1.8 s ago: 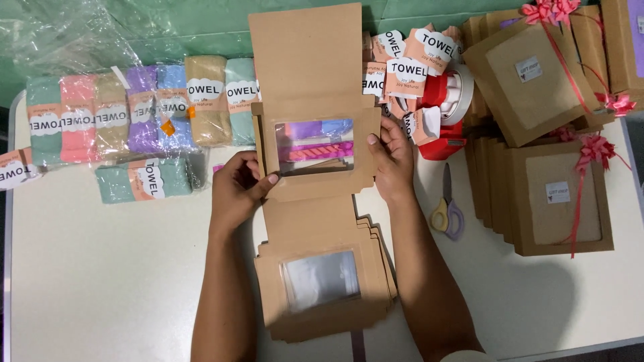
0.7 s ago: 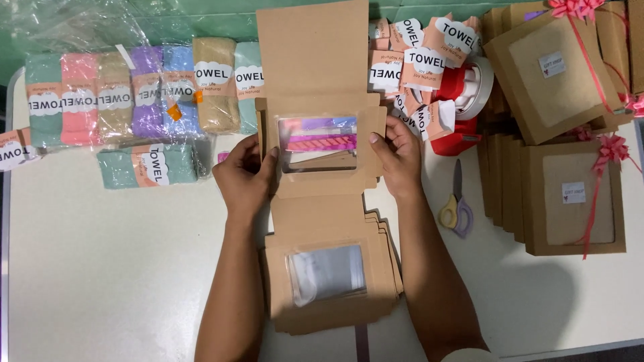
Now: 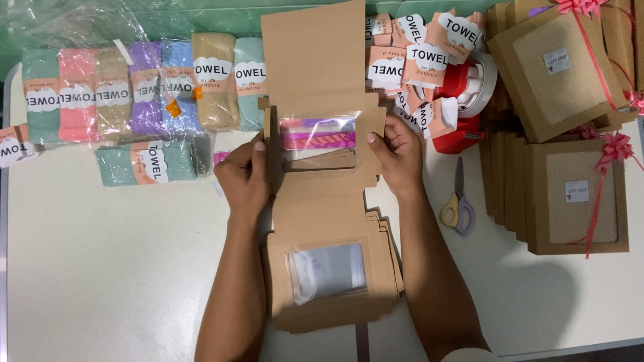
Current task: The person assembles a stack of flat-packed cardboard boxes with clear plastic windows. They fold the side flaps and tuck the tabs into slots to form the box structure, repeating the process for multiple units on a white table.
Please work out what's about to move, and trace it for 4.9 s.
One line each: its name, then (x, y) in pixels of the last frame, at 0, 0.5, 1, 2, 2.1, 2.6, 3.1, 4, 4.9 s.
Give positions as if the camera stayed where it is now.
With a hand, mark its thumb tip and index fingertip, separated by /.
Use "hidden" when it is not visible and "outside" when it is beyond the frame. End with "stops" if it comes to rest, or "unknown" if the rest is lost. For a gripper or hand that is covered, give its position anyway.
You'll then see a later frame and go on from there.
brown cardboard box with clear window: (318, 103) (315, 106) (316, 105) (311, 110) stops
left hand: (258, 146)/(265, 142) (269, 152)/(261, 133) (269, 155)/(257, 136) (281, 157)/(264, 147) (282, 158)/(265, 148) (276, 150)/(270, 149) (274, 151)/(268, 148) (275, 151)/(269, 143) (270, 157)/(269, 142)

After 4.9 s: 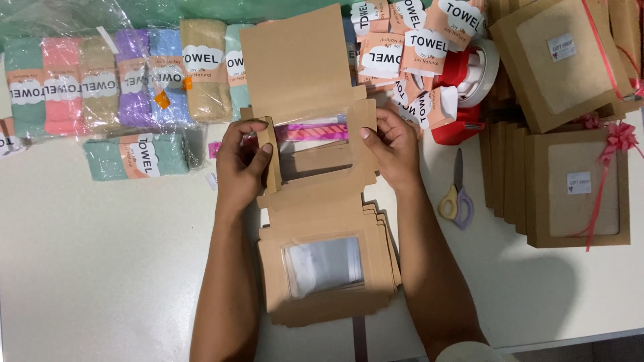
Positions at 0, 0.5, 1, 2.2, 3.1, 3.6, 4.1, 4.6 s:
brown cardboard box with clear window: (304, 104) (302, 102) (309, 98) (319, 88) (318, 90) (304, 98) (300, 109) (299, 107)
left hand: (264, 150)/(263, 134) (260, 146)/(262, 127) (262, 142)/(250, 120) (282, 156)/(274, 148) (280, 154)/(273, 155) (266, 141)/(261, 163) (251, 131)/(260, 155) (257, 136)/(258, 156)
right hand: (362, 129)/(362, 114) (360, 130)/(361, 113) (366, 124)/(367, 109) (374, 120)/(378, 105) (373, 122)/(379, 106) (365, 126)/(367, 111) (359, 134)/(359, 118) (357, 135)/(357, 117)

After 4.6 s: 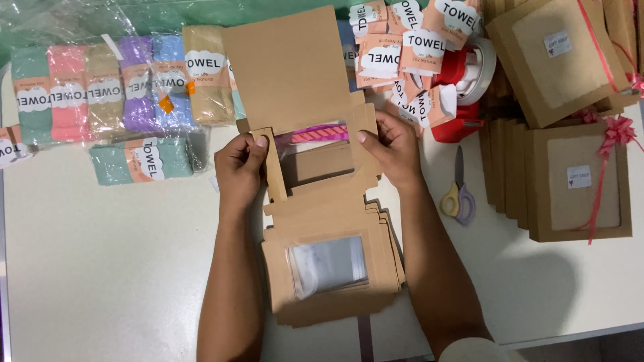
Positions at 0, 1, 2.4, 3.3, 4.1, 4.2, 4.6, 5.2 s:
right hand: (358, 134)/(358, 117) (360, 134)/(358, 114) (355, 137)/(357, 104) (356, 136)/(357, 120) (387, 123)/(368, 115) (378, 127)/(354, 125) (353, 149)/(341, 135) (355, 141)/(343, 117)

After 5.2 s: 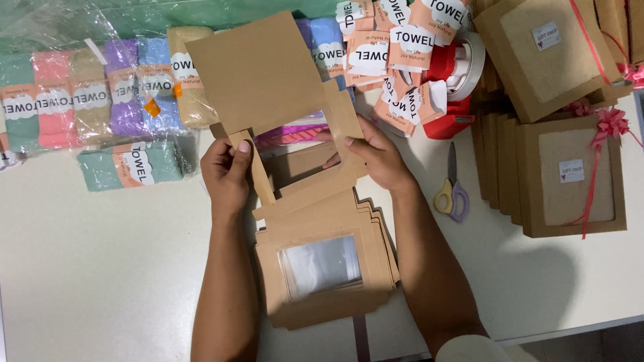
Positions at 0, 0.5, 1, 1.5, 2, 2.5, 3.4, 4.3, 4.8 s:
brown cardboard box with clear window: (280, 110) (281, 119) (284, 122) (280, 117) (279, 117) (279, 118) (281, 202) (288, 203) (293, 205)
left hand: (241, 143)/(243, 153) (244, 145)/(245, 153) (258, 156)/(258, 149) (274, 150)/(275, 145) (262, 150)/(260, 134) (261, 150)/(258, 132) (169, 143)/(220, 116) (193, 161)/(240, 160) (266, 182)/(269, 156)
right hand: (345, 140)/(332, 115) (340, 144)/(331, 126) (339, 145)/(334, 124) (340, 138)/(337, 107) (356, 134)/(329, 133) (351, 136)/(332, 135) (346, 162)/(334, 139) (349, 142)/(355, 105) (340, 147)/(340, 113)

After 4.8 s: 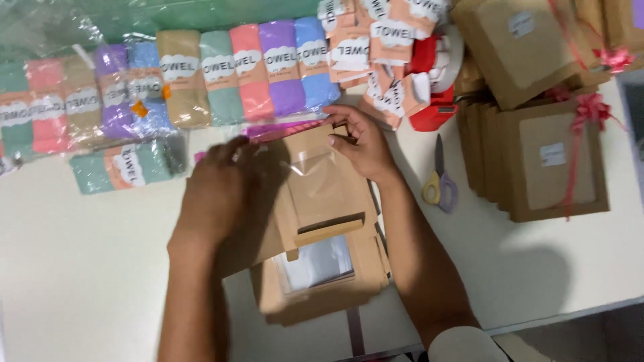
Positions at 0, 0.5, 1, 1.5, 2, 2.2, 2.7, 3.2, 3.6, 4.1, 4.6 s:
left hand: (254, 177)/(256, 152) (281, 156)/(281, 137) (285, 147)/(278, 140) (286, 150)/(282, 143) (287, 148)/(282, 151) (291, 149)/(283, 153) (292, 147)/(281, 151) (291, 144)/(289, 147) (289, 147)/(286, 146) (293, 142)/(290, 144) (304, 148)/(294, 153)
right hand: (327, 142)/(326, 108) (328, 137)/(323, 110) (323, 141)/(314, 123) (322, 142)/(319, 133) (319, 143)/(320, 140) (317, 144)/(322, 144) (318, 142)/(323, 142) (317, 145)/(318, 140) (319, 137)/(324, 139) (321, 139)/(326, 144) (314, 148)/(317, 144)

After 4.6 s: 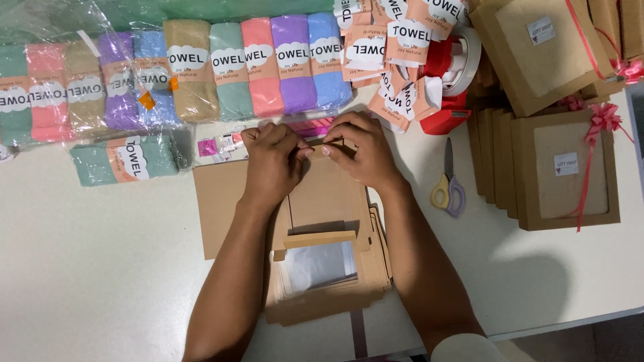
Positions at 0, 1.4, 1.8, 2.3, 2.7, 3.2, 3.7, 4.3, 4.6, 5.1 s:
left hand: (314, 147)/(303, 152) (291, 152)/(286, 155) (293, 151)/(286, 154) (298, 147)/(287, 150) (293, 143)/(285, 149) (312, 148)/(305, 152) (313, 149)/(302, 152) (305, 142)/(294, 148) (312, 148)/(306, 150) (313, 149)/(306, 150)

